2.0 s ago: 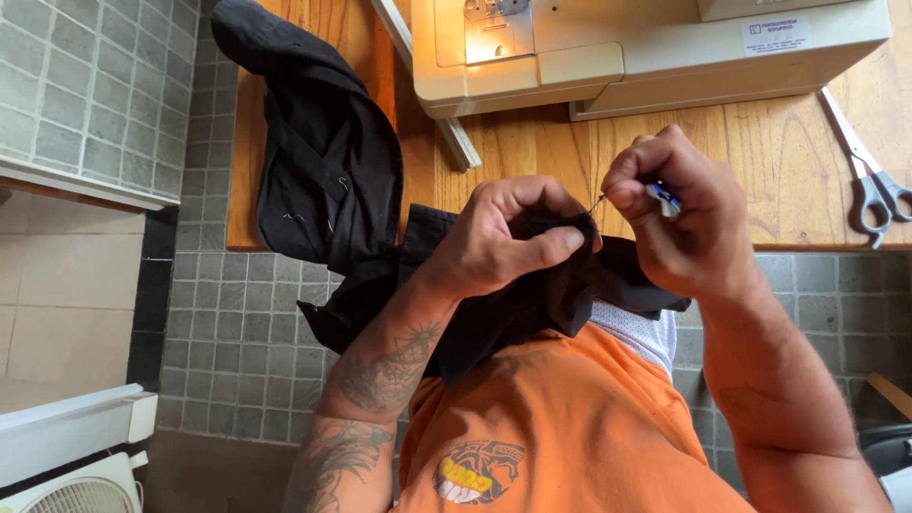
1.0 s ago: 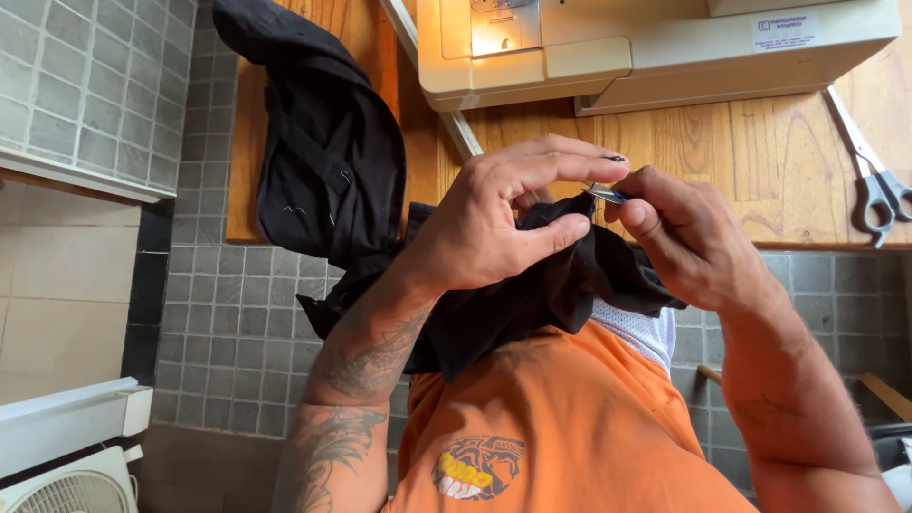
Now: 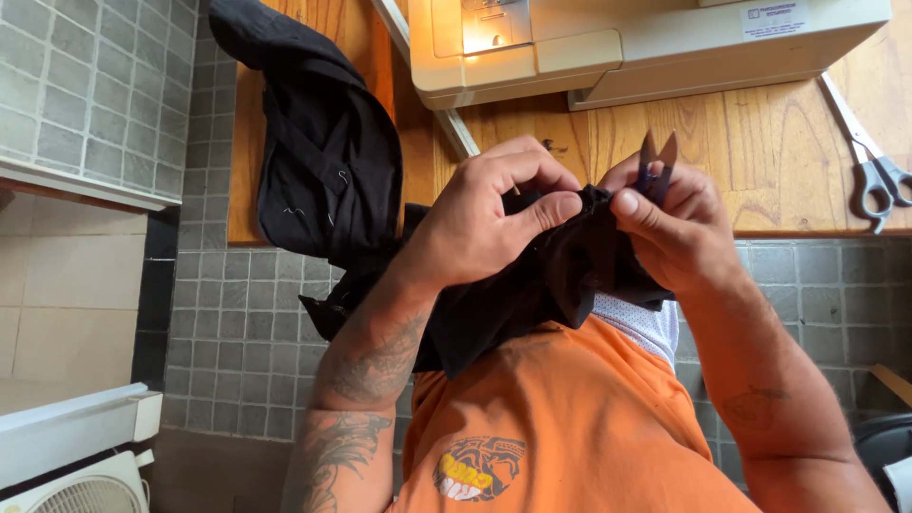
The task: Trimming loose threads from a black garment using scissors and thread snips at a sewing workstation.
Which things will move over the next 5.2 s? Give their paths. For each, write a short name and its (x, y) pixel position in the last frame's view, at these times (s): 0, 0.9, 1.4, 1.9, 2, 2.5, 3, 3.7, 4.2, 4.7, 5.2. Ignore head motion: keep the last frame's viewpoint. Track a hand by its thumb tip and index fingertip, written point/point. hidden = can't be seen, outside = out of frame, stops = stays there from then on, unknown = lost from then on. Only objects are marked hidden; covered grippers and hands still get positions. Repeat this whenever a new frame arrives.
black garment: (510, 296) (520, 285) (527, 285) (532, 287) (532, 288) (525, 290) (522, 299) (518, 300) (552, 285) (559, 301) (546, 310)
blue thread snips: (654, 177) (649, 248) (627, 244) (621, 243) (621, 243) (646, 220) (663, 225) (648, 228) (642, 196) (634, 232) (623, 224)
left hand: (581, 203)/(577, 196) (574, 200)/(566, 195) (573, 205)/(565, 207) (576, 209)/(566, 209) (578, 210)/(567, 212) (587, 217)/(576, 220) (580, 227)/(581, 219) (578, 223)/(575, 214) (560, 207)/(573, 209) (573, 241)/(566, 234) (570, 243)/(564, 251)
right hand: (619, 198)/(609, 195) (674, 234)/(624, 265) (641, 222)/(637, 288) (635, 222)/(644, 286) (633, 222)/(640, 285) (658, 202)/(625, 241) (603, 241)/(600, 231) (593, 234)/(596, 246) (599, 199)/(602, 209) (582, 239)/(589, 240) (578, 247)/(581, 245)

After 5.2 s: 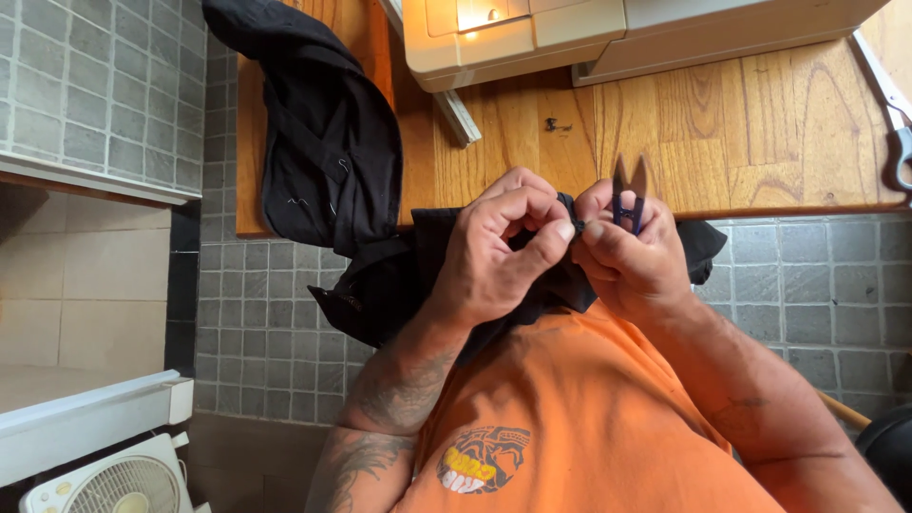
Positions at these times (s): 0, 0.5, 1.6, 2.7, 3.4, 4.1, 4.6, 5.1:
black garment: (549, 294) (537, 292) (427, 260) (432, 259) (433, 259) (563, 268) (558, 277) (528, 291)
blue thread snips: (628, 202) (620, 192) (604, 251) (591, 233) (593, 231) (728, 186) (663, 185) (671, 208)
left hand: (569, 224)/(564, 232) (560, 221)/(561, 230) (569, 203)/(565, 202) (571, 192)/(564, 197) (573, 197)/(564, 200) (567, 212)/(557, 219) (577, 202)/(577, 202) (583, 214)/(583, 177)
right hand: (582, 228)/(585, 225) (584, 214)/(577, 214) (628, 231)/(604, 297) (603, 217)/(610, 273) (609, 219)/(607, 276) (737, 171)/(709, 210) (597, 202)/(597, 195) (598, 211)/(609, 206)

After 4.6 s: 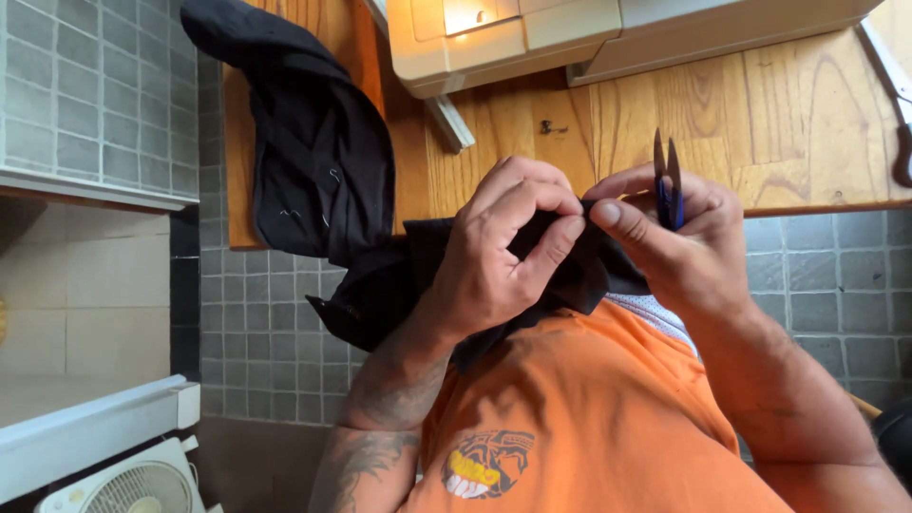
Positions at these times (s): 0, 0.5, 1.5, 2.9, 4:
black garment: (559, 288) (527, 302) (537, 301) (521, 298) (435, 284)
blue thread snips: (667, 188) (676, 212) (643, 201) (629, 248) (634, 305)
left hand: (576, 213)/(577, 212) (583, 226)/(582, 186) (570, 232)/(572, 222) (586, 258)/(558, 237) (564, 263)/(562, 246)
right hand: (598, 208)/(597, 199) (599, 216)/(610, 211) (583, 209)/(594, 206) (633, 243)/(651, 310) (590, 282)/(625, 277)

